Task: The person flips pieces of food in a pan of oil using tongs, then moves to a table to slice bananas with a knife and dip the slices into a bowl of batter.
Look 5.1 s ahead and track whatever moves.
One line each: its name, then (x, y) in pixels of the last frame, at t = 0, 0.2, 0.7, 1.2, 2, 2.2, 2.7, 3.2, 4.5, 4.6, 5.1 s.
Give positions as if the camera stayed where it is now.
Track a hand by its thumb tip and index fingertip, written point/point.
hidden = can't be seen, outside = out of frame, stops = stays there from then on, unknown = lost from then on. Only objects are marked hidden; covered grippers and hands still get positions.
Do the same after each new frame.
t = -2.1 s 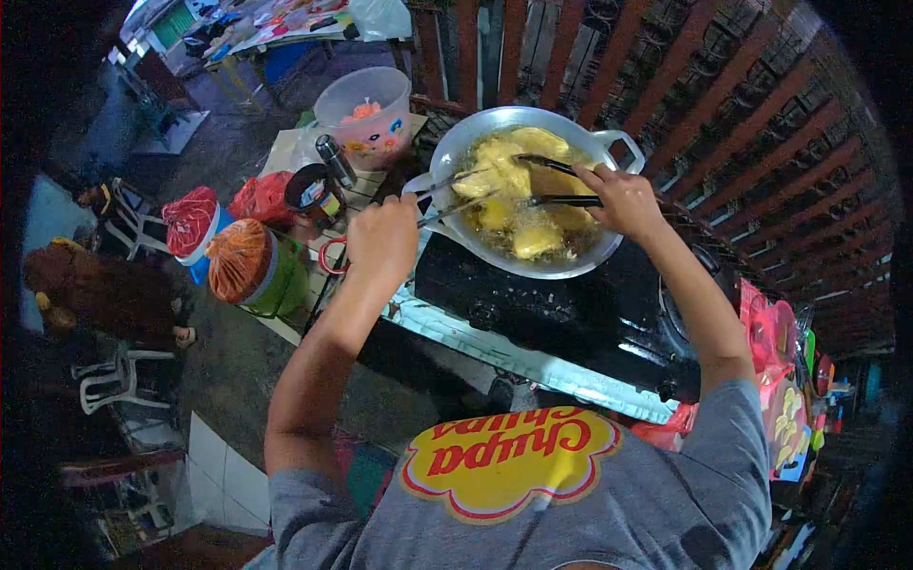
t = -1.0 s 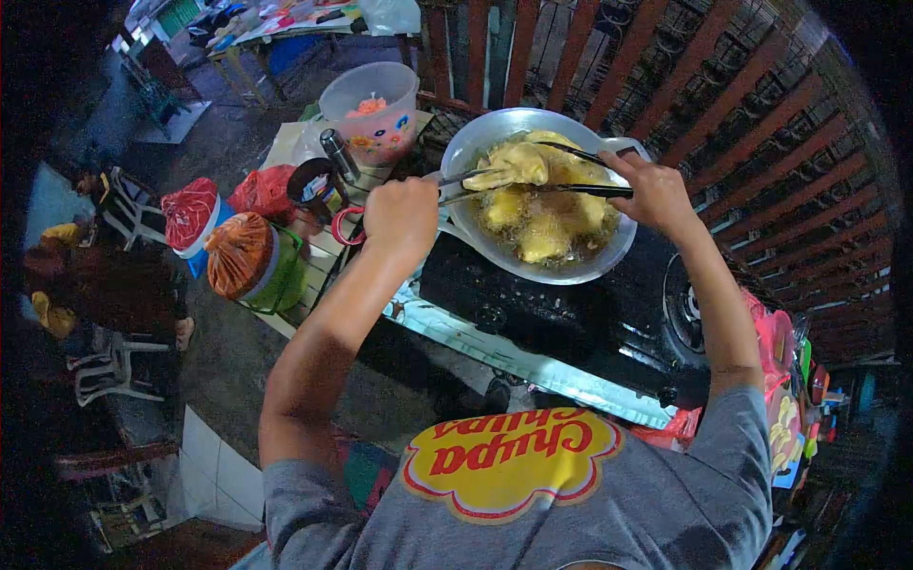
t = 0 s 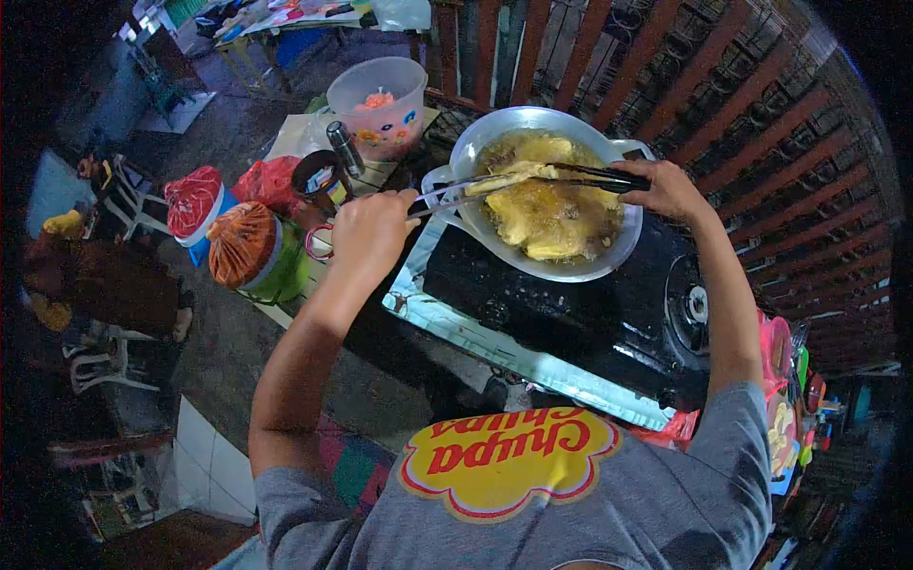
steel tongs with red end: (428, 202) (434, 203) (426, 221) (384, 203) (455, 202) (460, 204) (475, 207) (491, 202) (476, 180) (474, 181) (466, 188)
black tongs: (596, 177) (603, 183) (590, 217) (552, 218) (676, 259) (645, 245) (640, 220) (628, 218) (612, 208) (611, 211) (615, 219)
fan-shaped banana fritter: (511, 175) (515, 178) (575, 204) (575, 204) (575, 204) (575, 204) (575, 204) (581, 188) (586, 188) (584, 188) (580, 195)
left hand: (414, 225)/(414, 196) (419, 227)/(418, 200) (408, 257)/(396, 209) (370, 245)/(347, 185) (433, 230)/(440, 176) (437, 233)/(443, 179) (459, 231)/(466, 185) (477, 219)/(481, 193) (457, 195)/(461, 171) (455, 196)/(460, 171) (444, 206)/(442, 180)
right hand: (629, 201)/(615, 165) (634, 208)/(619, 165) (622, 251)/(611, 197) (583, 251)/(575, 205) (690, 297)/(696, 248) (667, 281)/(665, 233) (660, 253)/(657, 208) (648, 248)/(644, 204) (632, 238)/(632, 205) (632, 243)/(630, 208) (640, 249)/(637, 216)

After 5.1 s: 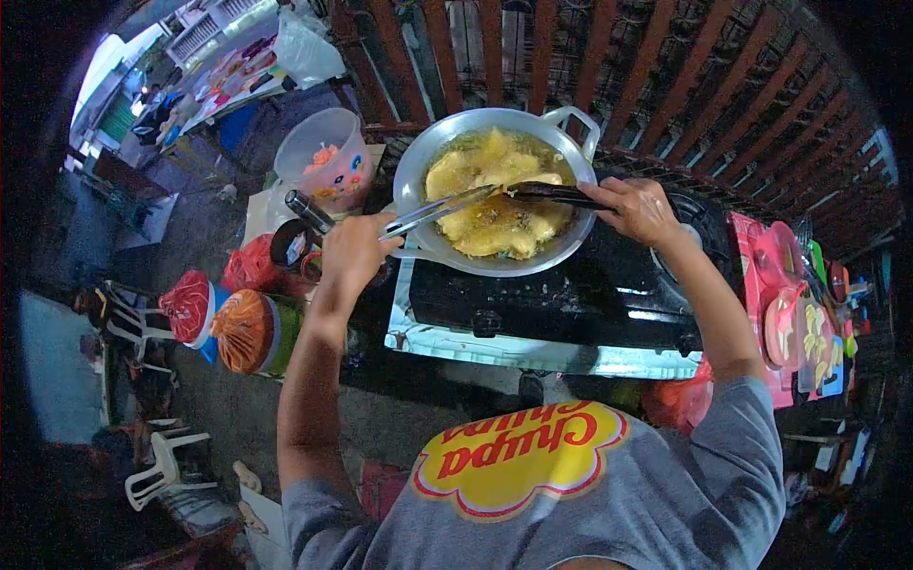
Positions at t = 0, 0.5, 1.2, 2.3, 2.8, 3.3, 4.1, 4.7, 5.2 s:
steel tongs with red end: (411, 219) (409, 222) (409, 232) (428, 231) (414, 234) (405, 236) (407, 239) (399, 242) (372, 237)
black tongs: (562, 194) (567, 197) (577, 191) (587, 198) (577, 206) (585, 201) (602, 199) (611, 193) (630, 172)
fan-shaped banana fritter: (499, 192) (502, 194) (505, 191) (521, 200) (509, 203) (503, 203) (505, 207) (496, 205) (466, 209)
left hand: (396, 244)/(388, 219) (396, 246)/(386, 220) (399, 257)/(388, 225) (421, 254)/(408, 228) (407, 255)/(399, 232) (396, 259)/(387, 234) (397, 260)/(391, 239) (390, 266)/(384, 244) (361, 266)/(352, 241)
right hand: (598, 213)/(582, 183) (611, 212)/(588, 185) (619, 206)/(598, 176) (618, 218)/(598, 184) (618, 221)/(597, 196) (632, 211)/(606, 188) (651, 215)/(627, 187) (653, 212)/(635, 180) (661, 198)/(649, 166)

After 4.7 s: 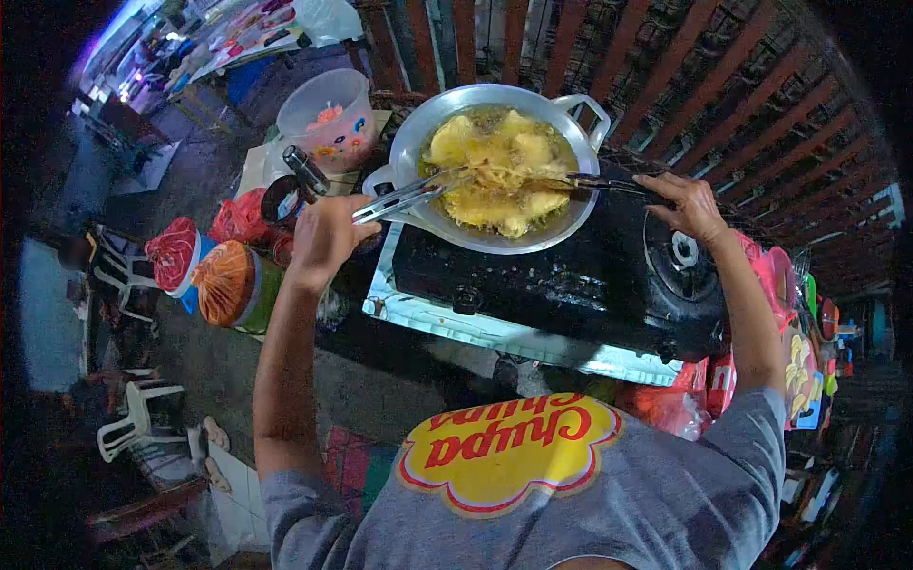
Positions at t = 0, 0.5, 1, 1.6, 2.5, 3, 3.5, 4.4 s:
steel tongs with red end: (388, 204) (361, 196) (370, 206) (348, 240) (377, 243) (372, 247) (367, 254) (352, 258)
black tongs: (613, 185) (636, 168) (601, 224) (591, 161) (559, 119) (525, 97) (526, 147) (545, 143)
fan-shaped banana fritter: (492, 177) (460, 175) (463, 183) (438, 177) stops
left hand: (376, 228)/(373, 205) (346, 225)/(340, 198) (346, 235)/(336, 208) (337, 289)/(311, 244) (377, 313)/(351, 278) (377, 323)/(346, 281) (375, 329)/(346, 285) (361, 332)/(330, 289)
right hand: (653, 211)/(640, 176) (664, 198)/(657, 164) (661, 238)/(633, 203) (634, 194)/(619, 150) (581, 130)/(595, 113) (548, 115)/(552, 94) (559, 152)/(570, 144) (570, 164)/(575, 137)

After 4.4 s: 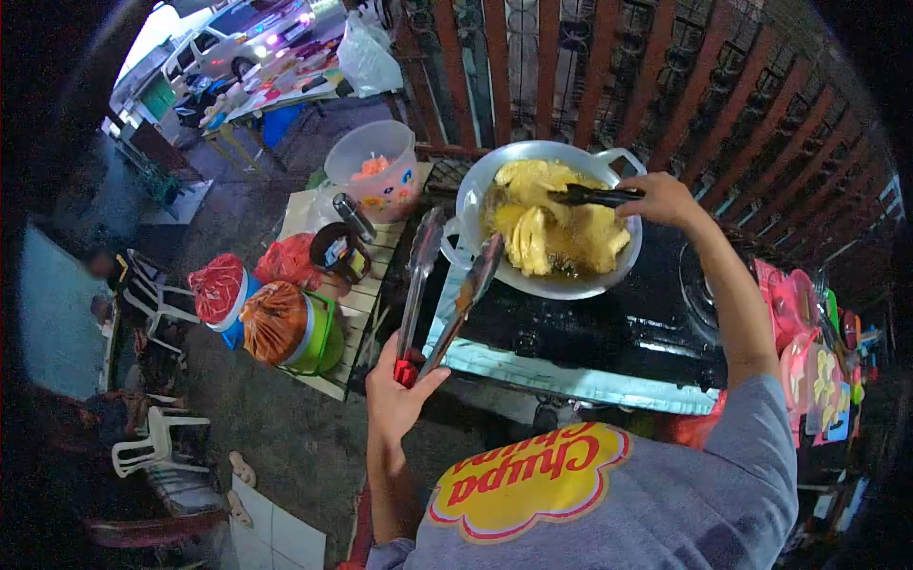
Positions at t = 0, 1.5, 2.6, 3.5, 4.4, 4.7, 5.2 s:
steel tongs with red end: (435, 302) (427, 293) (440, 302) (454, 317) (443, 319) (447, 323) (437, 326)
black tongs: (596, 197) (662, 240) (646, 241) (630, 201) (676, 200) (628, 189) (619, 204)
left hand: (444, 370)/(412, 331) (432, 364)/(399, 322) (445, 373)/(409, 329) (454, 391)/(421, 347) (446, 392)/(412, 353) (451, 395)/(417, 353) (442, 398)/(406, 357)
right hand: (620, 216)/(621, 190) (691, 268)/(677, 218) (675, 247)/(676, 234) (653, 213)/(658, 192) (705, 220)/(687, 177) (660, 205)/(639, 171) (651, 223)/(632, 187)

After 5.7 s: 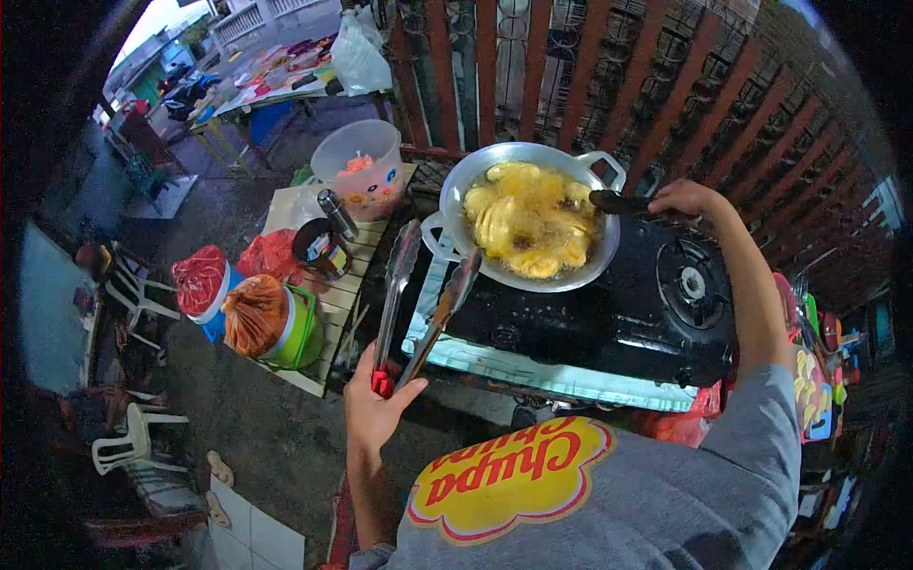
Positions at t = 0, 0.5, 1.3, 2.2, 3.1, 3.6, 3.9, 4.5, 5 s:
steel tongs with red end: (415, 309) (418, 309) (425, 310) (434, 323) (439, 311) (427, 312) (405, 316) stops
black tongs: (625, 204) (604, 195) (607, 183) (575, 176) (607, 182) (602, 175) (586, 177) (525, 209) (551, 192)
small ridged banana fritter: hidden hidden (532, 175) (532, 175) (561, 168) (561, 167) (551, 174) (545, 180) (545, 180)
left hand: (421, 383)/(386, 341) (424, 381)/(391, 339) (432, 382)/(396, 341) (440, 394)/(404, 352) (440, 386)/(405, 341) (431, 389)/(393, 349) (417, 389)/(376, 352) stops
right hand: (649, 209)/(653, 205) (626, 204)/(629, 189) (636, 198)/(631, 175) (606, 195)/(587, 164) (637, 188)/(640, 185) (623, 193)/(628, 173) (608, 203)/(601, 168) (555, 236)/(536, 195) (570, 216)/(566, 184)

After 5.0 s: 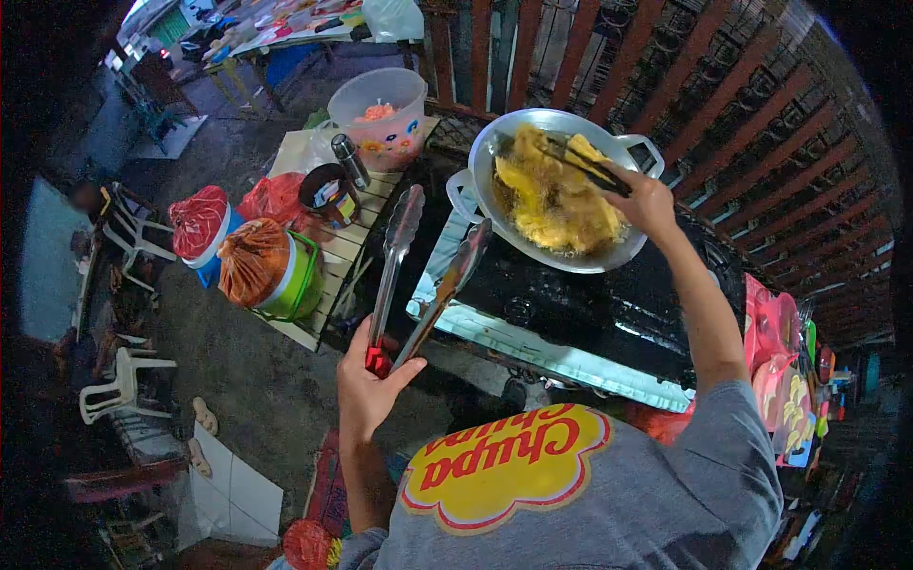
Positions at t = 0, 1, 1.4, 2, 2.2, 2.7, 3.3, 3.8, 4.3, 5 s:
steel tongs with red end: (417, 282) (429, 282) (436, 281) (436, 281) (438, 281) (426, 284) (419, 292) (424, 291) stops
black tongs: (591, 168) (598, 154) (553, 165) (596, 162) (593, 156) (582, 174) (568, 187) (554, 192) (617, 182) (571, 169)
left hand: (419, 362)/(382, 317) (431, 360)/(392, 313) (439, 359)/(403, 313) (439, 357)/(402, 311) (437, 358)/(401, 312) (430, 362)/(392, 316) (425, 370)/(387, 325) (425, 370)/(388, 326) (430, 363)/(394, 322) (429, 366)/(391, 318)
right hand: (607, 197)/(607, 163) (607, 180)/(619, 155) (561, 190)/(578, 170) (608, 184)/(617, 164) (603, 176)/(609, 155) (601, 200)/(604, 171) (587, 214)/(587, 180) (572, 216)/(571, 181) (629, 207)/(638, 185) (584, 194)/(594, 172)

